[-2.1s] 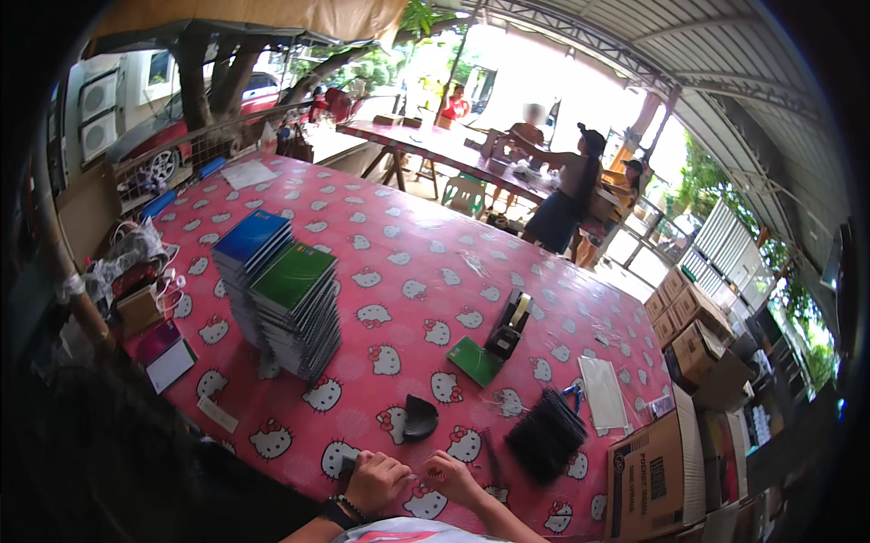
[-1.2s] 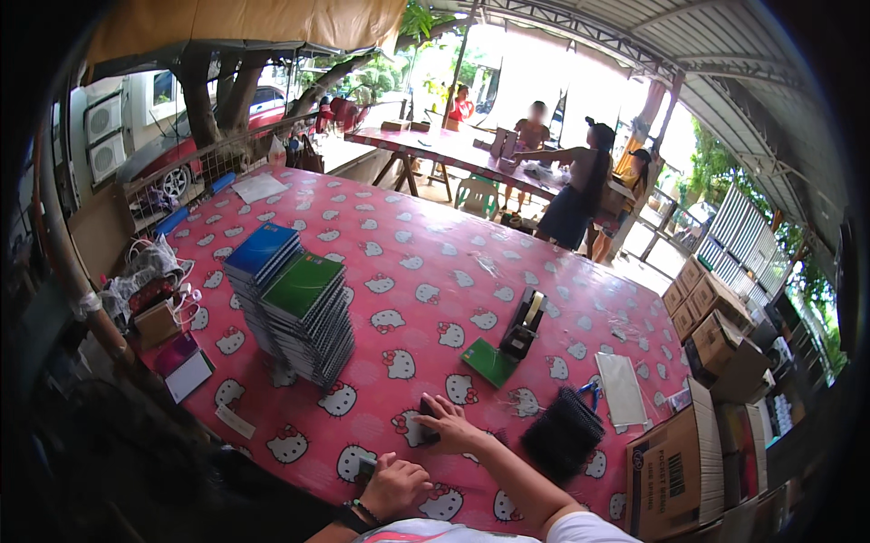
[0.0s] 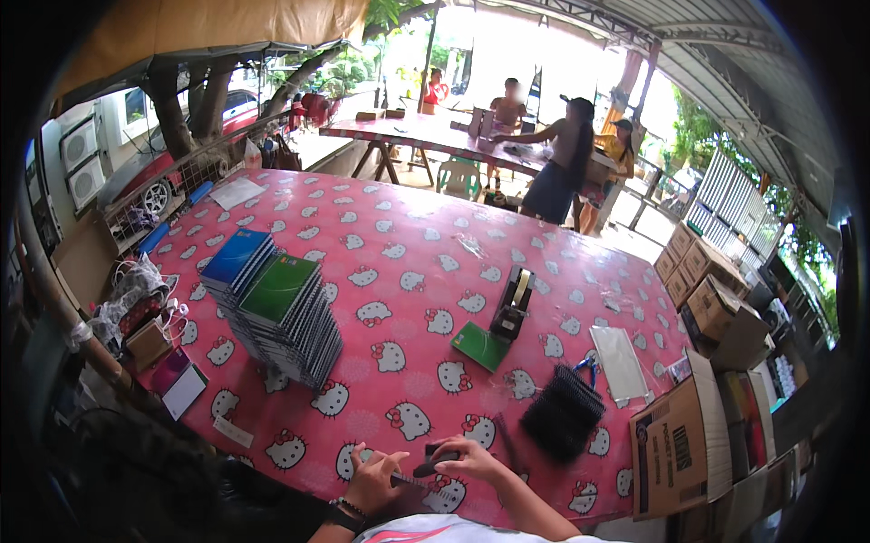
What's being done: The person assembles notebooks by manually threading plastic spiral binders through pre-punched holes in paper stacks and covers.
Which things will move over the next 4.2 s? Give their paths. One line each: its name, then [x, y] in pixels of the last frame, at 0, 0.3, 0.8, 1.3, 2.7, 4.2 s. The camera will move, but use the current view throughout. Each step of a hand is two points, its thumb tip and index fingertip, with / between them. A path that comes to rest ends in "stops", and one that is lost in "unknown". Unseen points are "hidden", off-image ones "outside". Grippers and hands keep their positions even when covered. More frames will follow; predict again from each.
curved black rubber pad: [436, 460] [427, 474] [419, 465] [420, 473] [439, 447] [439, 447]
green pocket notebook: [394, 482] [399, 489] [393, 485] [397, 494] [417, 483] [417, 471]
black plastic spiral coil: [409, 482] [405, 482] [391, 468] [397, 481] [408, 464] [407, 446]
left hand: [410, 483]/[406, 458] [412, 486]/[404, 452] [374, 469]/[372, 455] [375, 479]/[379, 466] [399, 466]/[397, 461] [399, 447]/[398, 443]
right hand: [436, 469]/[431, 460] [434, 476]/[426, 467] [429, 473]/[418, 465] [426, 479]/[415, 468] [407, 470]/[406, 457] [405, 454]/[412, 441]

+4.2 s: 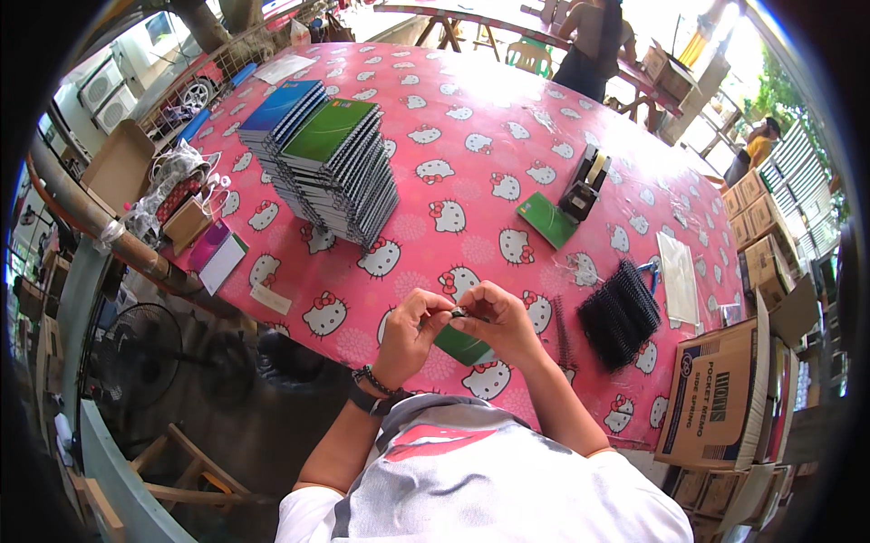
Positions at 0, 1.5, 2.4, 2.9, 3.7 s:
curved black rubber pad: [493, 319] [493, 319] [493, 319] [480, 308] [483, 291]
green pocket notebook: [465, 343] [456, 348] [406, 207] [345, 119] [325, 126]
left hand: [448, 313]/[448, 308] [447, 318]/[440, 315] [358, 191]/[345, 173] [350, 157]/[335, 133] [392, 264]/[388, 241]
right hand: [454, 323]/[464, 308] [454, 325]/[465, 314] [497, 269]/[503, 243] [466, 310]/[467, 279] [557, 236]/[572, 240]

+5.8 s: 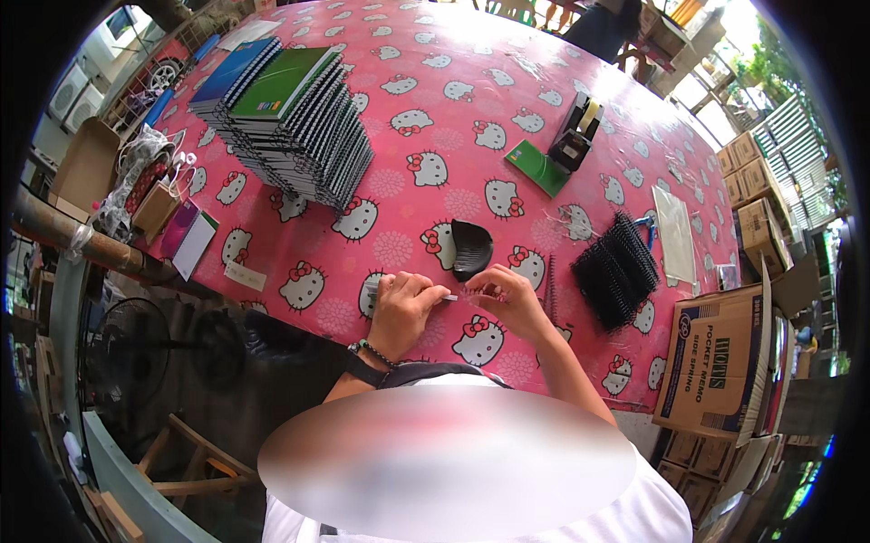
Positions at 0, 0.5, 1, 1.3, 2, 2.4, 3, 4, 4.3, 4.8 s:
curved black rubber pad: [470, 248] [470, 248] [470, 248] [470, 247] [469, 315] [469, 293] [481, 258] [425, 282] [423, 273] [428, 272]
green pocket notebook: [419, 295] [418, 295] [383, 303] [386, 300] [404, 301] [407, 304] [421, 305] [406, 322] [407, 313] [415, 314]
black plastic spiral coil: [481, 295] [475, 294] [467, 293] [479, 317] [436, 318] [437, 317] hidden [405, 312] [407, 304] [415, 302]
left hand: [438, 300]/[445, 293] [438, 301]/[445, 293] [449, 308]/[450, 297] [460, 314]/[455, 302] [431, 316]/[431, 307] [434, 317]/[433, 298] [419, 314]/[419, 293] [396, 303]/[392, 292] [402, 301]/[399, 285] [407, 295]/[404, 280]
right hand: [474, 299]/[471, 285] [470, 300]/[463, 289] [465, 306]/[455, 275] [468, 269]/[463, 228] [484, 315]/[464, 300] [468, 315]/[457, 295] [479, 274]/[472, 253] [442, 289]/[421, 273] [428, 279]/[410, 264] [429, 275]/[414, 260]

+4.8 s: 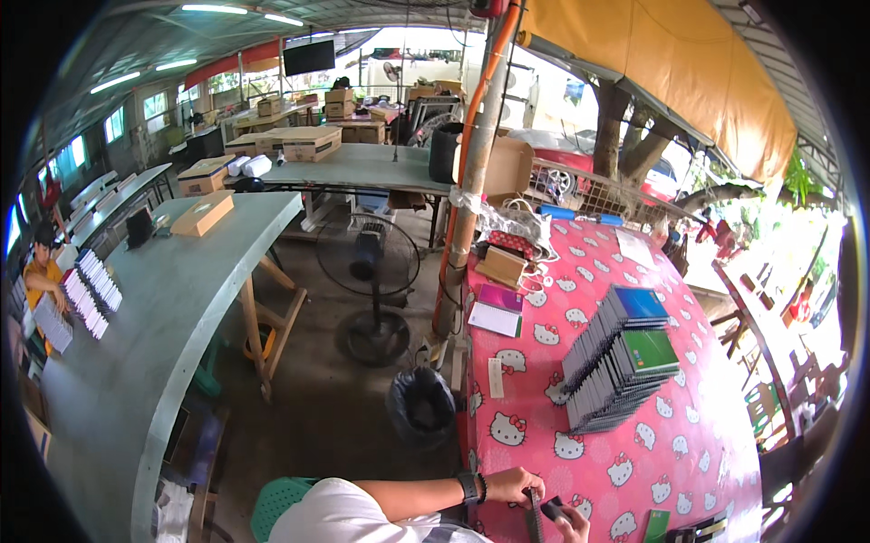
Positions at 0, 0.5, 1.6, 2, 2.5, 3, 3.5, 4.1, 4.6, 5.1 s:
curved black rubber pad: [555, 510] [562, 511] [570, 519] stops
green pocket notebook: [533, 517] [540, 520] [556, 505] [545, 509] [534, 505] [537, 510] [585, 478] [659, 352] stops
black plastic spiral coil: [537, 513] [546, 515] [571, 490] [558, 493] [551, 492] hidden hidden hidden hidden hidden
left hand: [527, 505]/[538, 498] [534, 502]/[543, 493] [562, 488]/[563, 484] [552, 489]/[558, 483] [542, 489]/[548, 482] [557, 495]/[559, 475] [573, 461]/[574, 461] [646, 375]/[657, 353] [558, 488]/[574, 479] [537, 516]/[553, 508]
right hand: [550, 512]/[555, 498] [560, 515]/[567, 504] [566, 498]/[577, 487] [550, 495]/[564, 486] [539, 495]/[555, 492] [565, 491]/[563, 491] [621, 495]/[617, 487] [623, 537]/[627, 534] [642, 540]/outside [648, 535]/[652, 536]

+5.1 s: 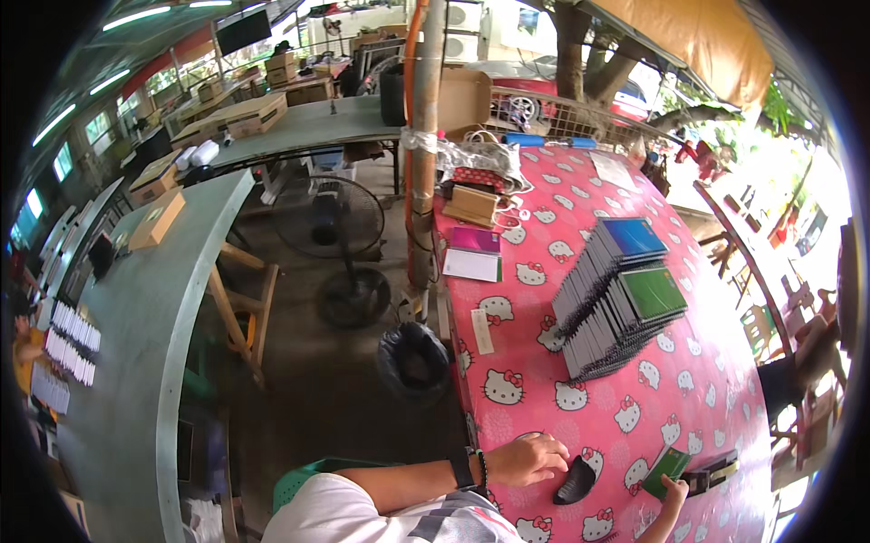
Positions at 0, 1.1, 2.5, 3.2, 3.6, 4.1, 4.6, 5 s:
curved black rubber pad: [575, 481] [575, 481] [575, 481] [575, 481] [575, 481] [582, 466] [570, 464] [569, 507]
green pocket notebook: [666, 472] [547, 461] [567, 482] [561, 482] [553, 479] [547, 464] [539, 457] [542, 472]
black plastic spiral coil: outside outside outside [568, 508] [564, 506] [554, 501] [544, 496] [535, 492]
left hand: [548, 478]/[564, 469] [539, 457]/[544, 446] [547, 489]/[553, 484] [550, 490]/[557, 486] [546, 503]/[564, 492] [546, 510]/[556, 500] [540, 508]/[549, 498] [532, 498]/[537, 487]
right hand: [663, 476]/[667, 476] [560, 471]/[566, 475] [615, 536]/[623, 533] [562, 510]/[565, 501] [557, 513]/[575, 496] [560, 486]/[580, 457] [554, 477]/[580, 459] [573, 521]/[563, 501]

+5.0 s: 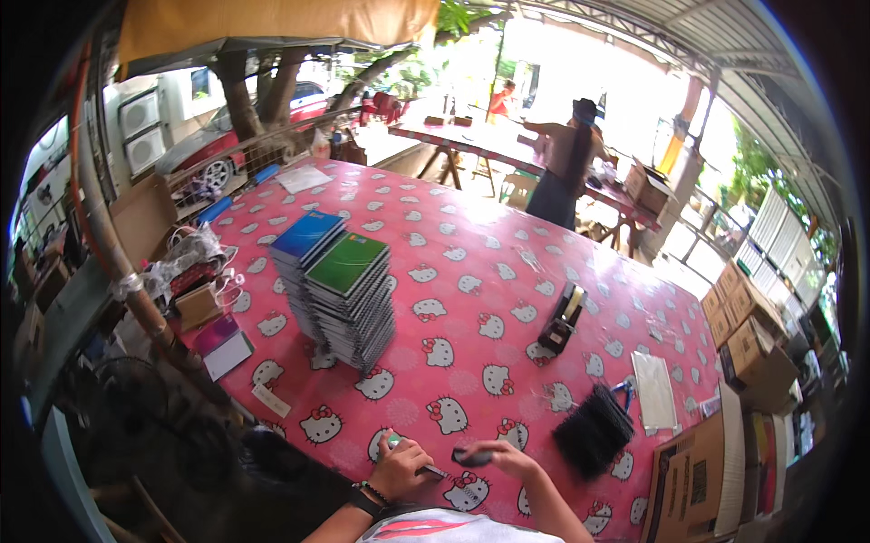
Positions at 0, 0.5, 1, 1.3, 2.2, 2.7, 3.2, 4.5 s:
curved black rubber pad: [472, 456] [464, 460] [458, 455] [449, 459] [431, 439] [427, 439] [427, 433] [447, 427]
green pocket notebook: [412, 459] [422, 461] [416, 468] [409, 472] [407, 466] [410, 467] [414, 466] [426, 471]
black plastic spiral coil: [432, 472] [447, 473] [435, 469] [416, 459] [416, 453] stops
left hand: [440, 476]/[434, 466] [444, 474]/[441, 463] [441, 472]/[438, 446] [401, 460]/[403, 447] [391, 445]/[390, 426] [392, 444]/[393, 427] [393, 443]/[397, 429] [414, 448]/[413, 442]
right hand: [488, 461]/[467, 455] [475, 464]/[461, 456] [459, 464]/[449, 453] [454, 467]/[439, 458] [434, 446]/[426, 438] [429, 445]/[423, 437] [426, 444]/[426, 429] [424, 454]/[419, 440]

